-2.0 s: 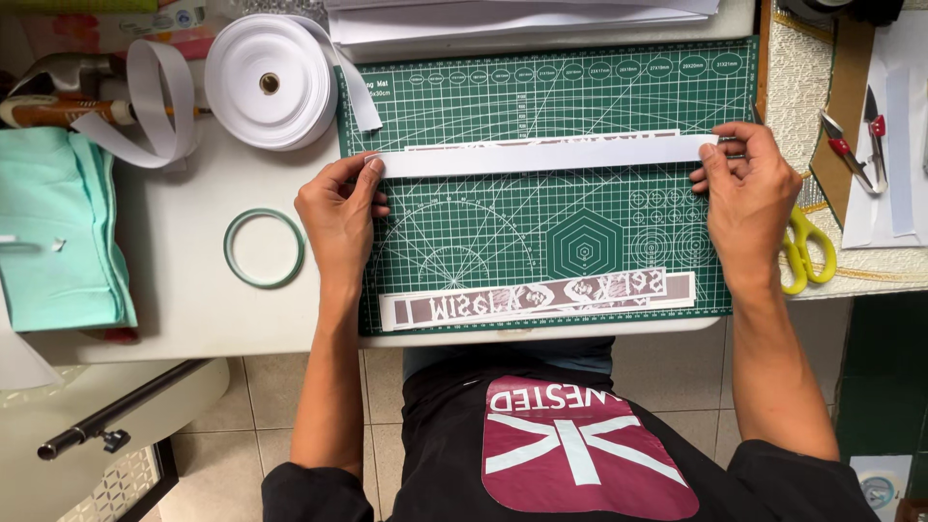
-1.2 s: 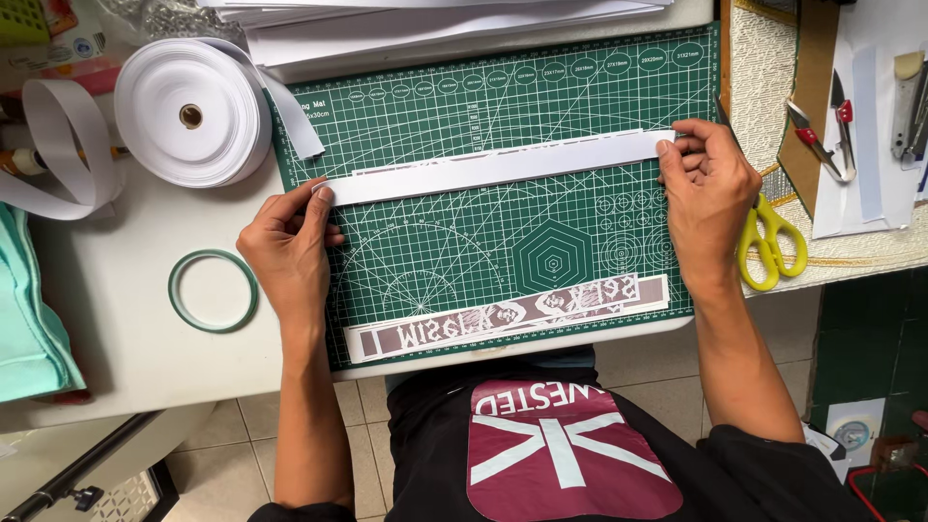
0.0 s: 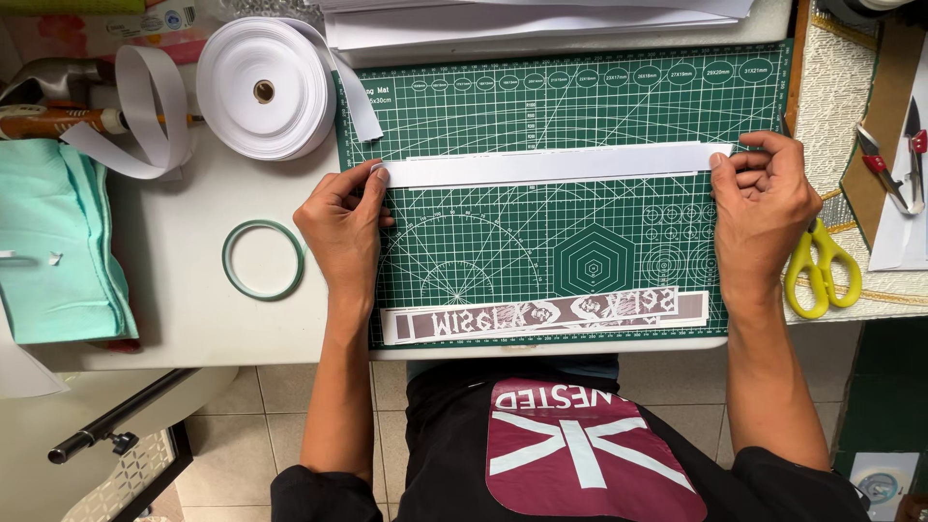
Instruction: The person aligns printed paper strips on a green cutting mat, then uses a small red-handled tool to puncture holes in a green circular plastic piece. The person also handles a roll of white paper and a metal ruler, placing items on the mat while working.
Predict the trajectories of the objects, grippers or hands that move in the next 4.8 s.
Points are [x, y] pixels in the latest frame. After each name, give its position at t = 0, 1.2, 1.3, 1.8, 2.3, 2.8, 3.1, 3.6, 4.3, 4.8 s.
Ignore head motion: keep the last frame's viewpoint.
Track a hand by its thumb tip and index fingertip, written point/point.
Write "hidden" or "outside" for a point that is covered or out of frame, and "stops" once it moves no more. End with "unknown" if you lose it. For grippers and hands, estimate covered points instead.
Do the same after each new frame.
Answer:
left hand: [383, 169]/[380, 158] [383, 167]/[381, 159] [385, 167]/[381, 157] [385, 170]/[381, 159] [384, 169]/[379, 160] [383, 168]/[379, 158] [383, 166]/[381, 158] [385, 166]/[381, 158] [390, 170]/[387, 161] [404, 192]/[406, 175]
right hand: [719, 160]/[740, 147] [719, 157]/[741, 144] [720, 159]/[743, 144] [717, 156]/[745, 138] [718, 155]/[746, 138] [718, 160]/[741, 145] [720, 160]/[738, 147] [720, 158]/[724, 152] [715, 157]/[717, 150] [705, 162]/[706, 144]

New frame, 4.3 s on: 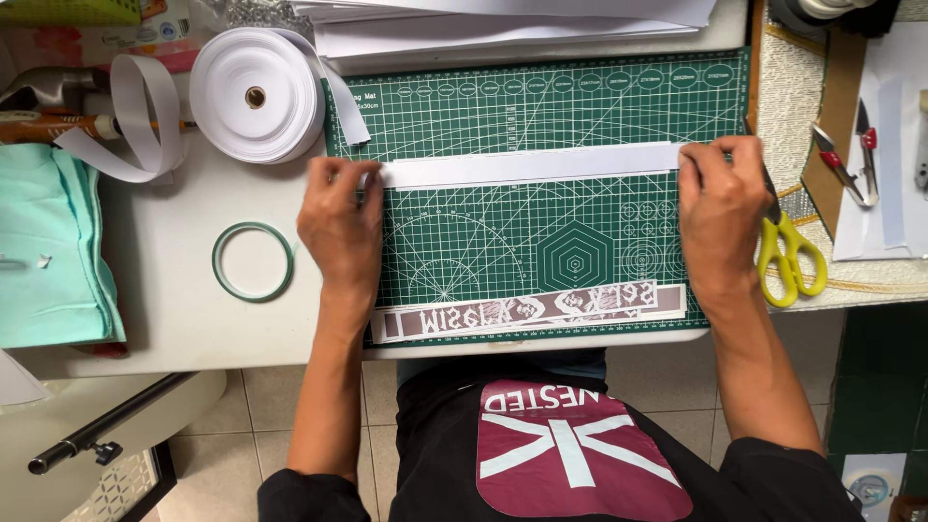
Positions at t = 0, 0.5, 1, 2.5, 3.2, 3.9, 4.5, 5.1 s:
left hand: [376, 174]/[374, 165] [390, 196]/[392, 179] [454, 184]/[453, 164] [547, 250]/[513, 172] [560, 244]/[524, 171] [568, 238]/[521, 167] [302, 266]/[322, 247] [310, 265]/[200, 218]
right hand: [685, 158]/[687, 151] [676, 163]/[677, 146] [674, 161]/[676, 144] [626, 190]/[622, 162] [627, 190]/[623, 161] [627, 188]/[624, 160] [633, 183]/[631, 162] [643, 176]/[652, 146]

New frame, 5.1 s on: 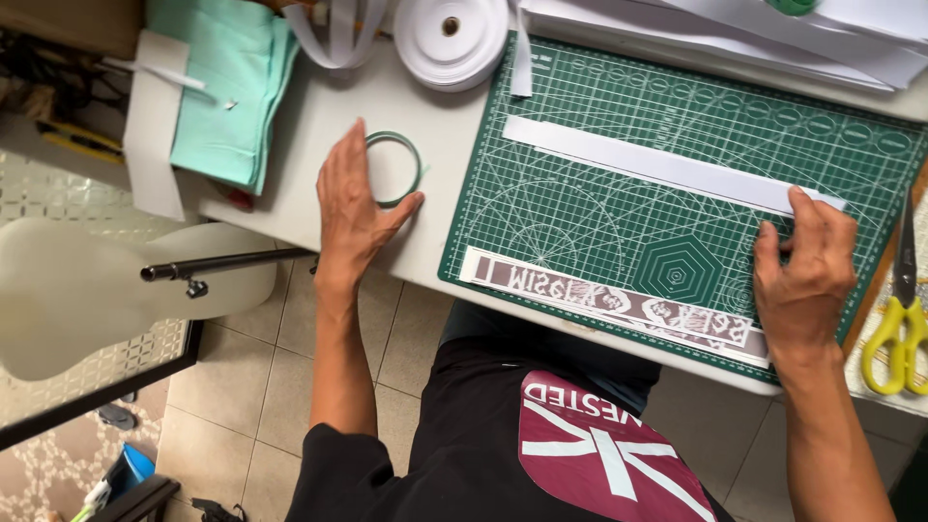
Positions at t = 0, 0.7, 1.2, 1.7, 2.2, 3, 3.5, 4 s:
green tape ring: [386, 170] [611, 208] [642, 253] [639, 273] [630, 274] [640, 283] [629, 300] [630, 306]
left hand: [422, 199]/[356, 122] [612, 241]/[616, 163] [651, 307]/[666, 205] [653, 323]/[669, 226] [652, 323]/[669, 228] [663, 317]/[685, 228] [665, 312]/[686, 232] [669, 322]/[685, 233]
right hand: [768, 228]/[791, 200] [618, 305]/[631, 264] [596, 315]/[601, 298] [667, 261]/[668, 229] [664, 254]/[663, 247] [679, 241]/[686, 234] [678, 238]/[681, 229] [680, 237]/[677, 215]

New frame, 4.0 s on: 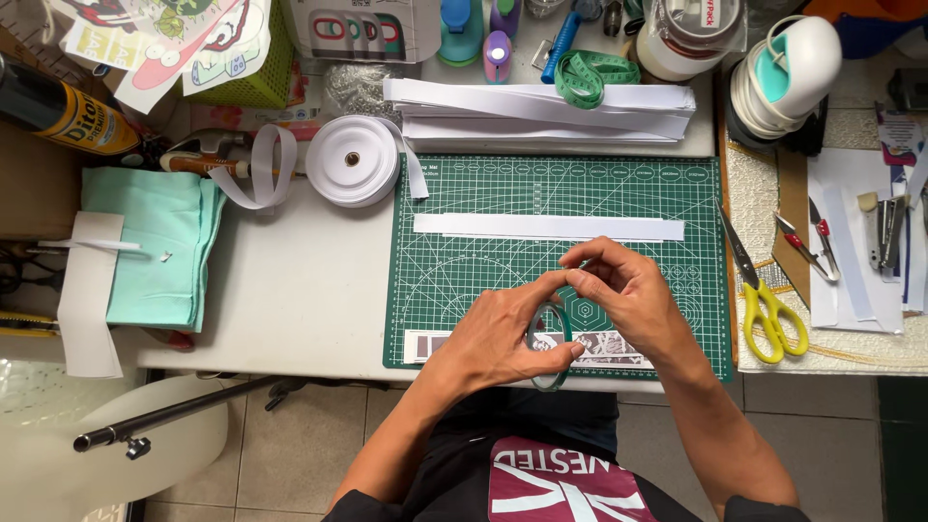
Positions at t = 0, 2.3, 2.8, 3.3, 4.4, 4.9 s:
green tape ring: [548, 345] [441, 206] [438, 203] [371, 173] [433, 254] [436, 258]
left hand: [580, 349]/[573, 275] [449, 200]/[452, 138] [445, 195]/[445, 130] [361, 158]/[358, 99] [425, 235]/[431, 180] [430, 241]/[437, 188]

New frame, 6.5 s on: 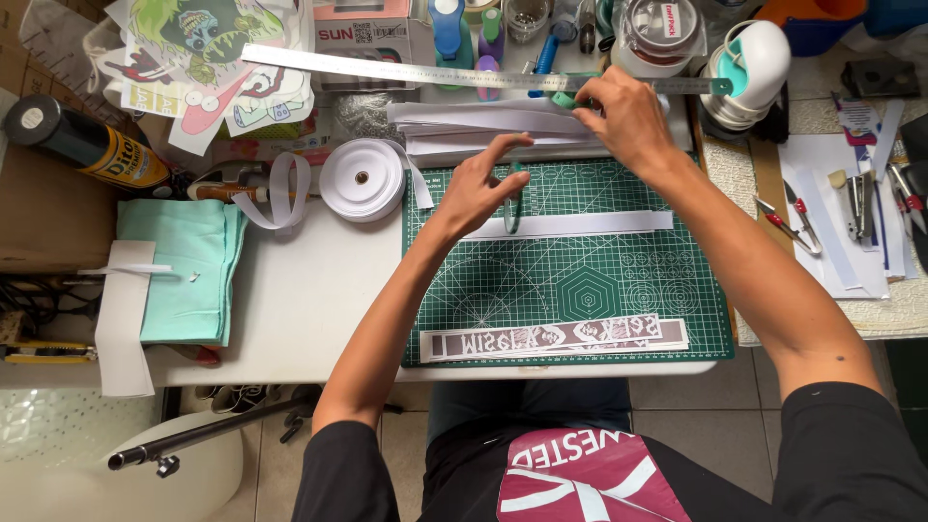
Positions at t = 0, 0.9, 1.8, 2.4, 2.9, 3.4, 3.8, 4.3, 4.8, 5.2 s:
green tape ring: [513, 200] [522, 178] [495, 277] [516, 291] [512, 311] [524, 318] [484, 299] [486, 297] [507, 303] [525, 305]
yellow-handled scissors: [746, 274] [746, 274] [746, 274] [746, 274] [703, 321] [657, 313] [705, 289] [765, 263] stops
red-handled thread snips: [789, 218] [789, 218] [789, 218] [789, 218] [789, 218] [789, 218] [789, 218] [789, 218] [789, 218] [727, 229]
left hand: [526, 175]/[526, 138] [540, 146]/[539, 123] [506, 267]/[521, 211] [528, 287]/[537, 223] [522, 310]/[544, 238] [541, 326]/[565, 253] [493, 302]/[509, 227] [498, 298]/[510, 232] [520, 304]/[533, 240] [538, 305]/[559, 236]
right hand: [573, 113]/[578, 101] [559, 97]/[549, 58] [804, 163]/[802, 154] [762, 318]/[767, 280] [725, 380]/[669, 320] [685, 372]/[638, 321] [698, 333]/[679, 282] [767, 301]/[783, 268] [759, 239]/[801, 211] [719, 246]/[708, 222]

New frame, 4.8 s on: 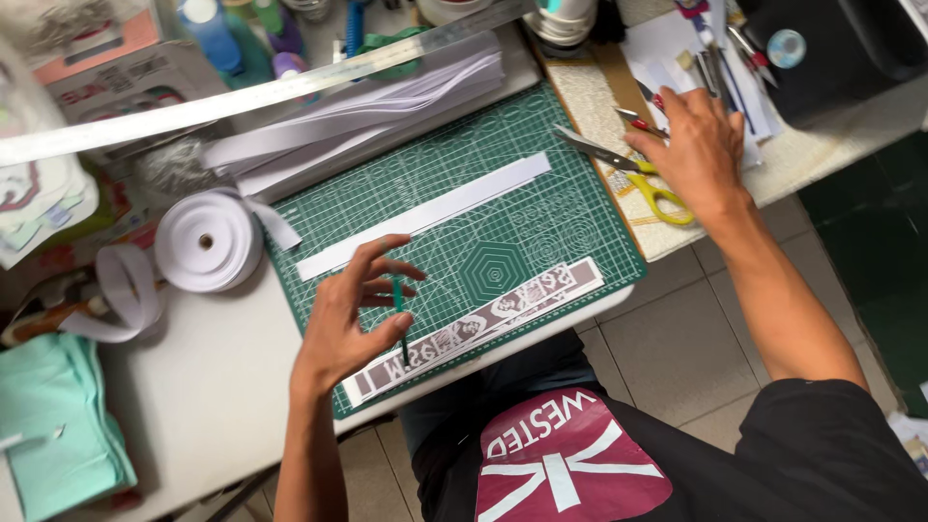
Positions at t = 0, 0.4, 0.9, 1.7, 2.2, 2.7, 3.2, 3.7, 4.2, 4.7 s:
green tape ring: [402, 316] [419, 312] [429, 319] [425, 319] [423, 318] [432, 326] [432, 328] [425, 317] [429, 303] [438, 300]
red-handled thread snips: [645, 116] [593, 150] [471, 247] [479, 242] [480, 248] [468, 250] [463, 254] [468, 250] [467, 221] [467, 216]
left hand: [412, 315]/[407, 236] [428, 311]/[428, 224] [439, 319]/[442, 226] [432, 318]/[435, 227] [430, 317]/[431, 226] [442, 327]/[451, 239] [447, 333]/[453, 241] [440, 329]/[432, 225] [457, 321]/[422, 223] [464, 320]/[432, 238]
right hand: [636, 137]/[663, 95] [592, 169]/[577, 145] [475, 234]/[460, 255] [482, 214]/[468, 257] [482, 227]/[468, 258] [478, 242]/[463, 259] [469, 252]/[462, 269] [478, 233]/[457, 251] [439, 256]/[439, 248] [438, 247]/[439, 242]

